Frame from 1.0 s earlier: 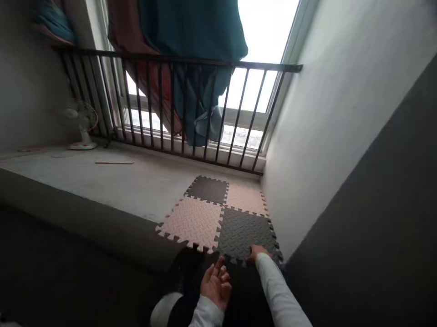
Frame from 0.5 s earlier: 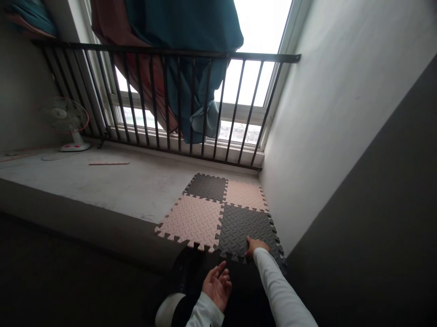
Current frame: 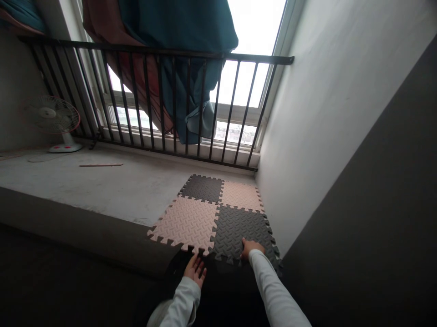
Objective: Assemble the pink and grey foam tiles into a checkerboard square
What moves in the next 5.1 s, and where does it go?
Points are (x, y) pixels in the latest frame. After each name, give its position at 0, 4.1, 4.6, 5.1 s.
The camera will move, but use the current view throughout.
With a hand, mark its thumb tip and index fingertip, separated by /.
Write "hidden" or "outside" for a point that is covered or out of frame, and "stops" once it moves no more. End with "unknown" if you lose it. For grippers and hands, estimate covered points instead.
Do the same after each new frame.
pink foam tile: (187, 223) (161, 226) stops
left hand: (197, 254)/(198, 255) (163, 247)/(162, 252) (156, 249)/(153, 253) (156, 249)/(152, 257)
right hand: (243, 258)/(243, 238) (239, 242)/(238, 239) (237, 247)/(236, 243) (237, 249)/(235, 245)

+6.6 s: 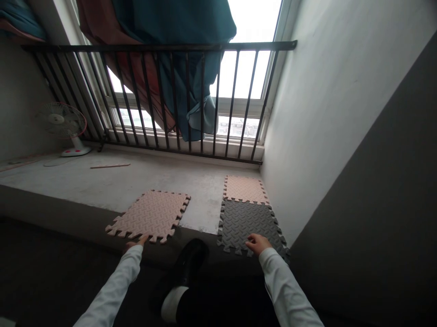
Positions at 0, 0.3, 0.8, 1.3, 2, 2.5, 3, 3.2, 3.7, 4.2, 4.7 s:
pink foam tile: (244, 189) (244, 189) (244, 189) (244, 189) (244, 189) (247, 187) (250, 181) (253, 175) (189, 184) (153, 209) (153, 211)
right hand: (247, 243)/(246, 240) (246, 245)/(245, 242) (246, 246)/(246, 243) (246, 248)/(246, 243) (255, 246)/(260, 227) (255, 248)/(254, 226) unknown

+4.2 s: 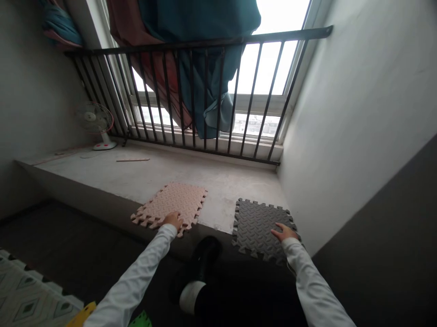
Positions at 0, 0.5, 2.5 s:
left hand: (180, 220)/(180, 216) (175, 225)/(176, 223) (216, 273)/(218, 262)
right hand: (272, 230)/(274, 224) (269, 240)/(267, 236) unknown

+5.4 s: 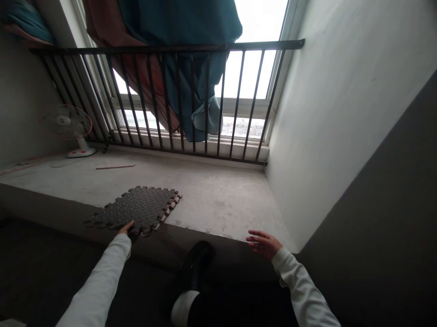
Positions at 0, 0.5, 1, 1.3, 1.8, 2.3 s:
grey foam tile: (137, 209) (148, 208) (161, 207) (240, 220) (256, 224) (255, 222)
right hand: (252, 237)/(249, 232) (250, 237)/(248, 233) (257, 236)/(255, 233) (273, 236)/(271, 232) (263, 259)/(264, 242) (266, 255)/(266, 243)

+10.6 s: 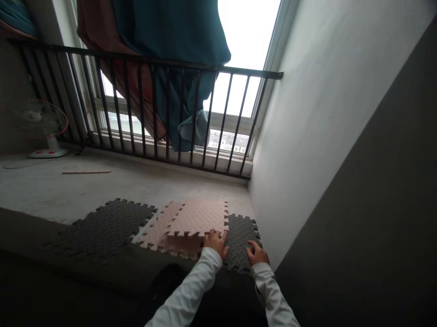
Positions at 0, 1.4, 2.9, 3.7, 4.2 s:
pink foam tile: (201, 217) (232, 203) stops
left hand: (225, 247)/(224, 233) (189, 247)/(180, 233) (188, 247)/(180, 233) (189, 247)/(181, 232) (163, 240)/(165, 235)
right hand: (249, 249)/(247, 242) (230, 217)/(239, 212) (215, 215)/(222, 210) (215, 216)/(223, 211) (236, 250)/(239, 238)

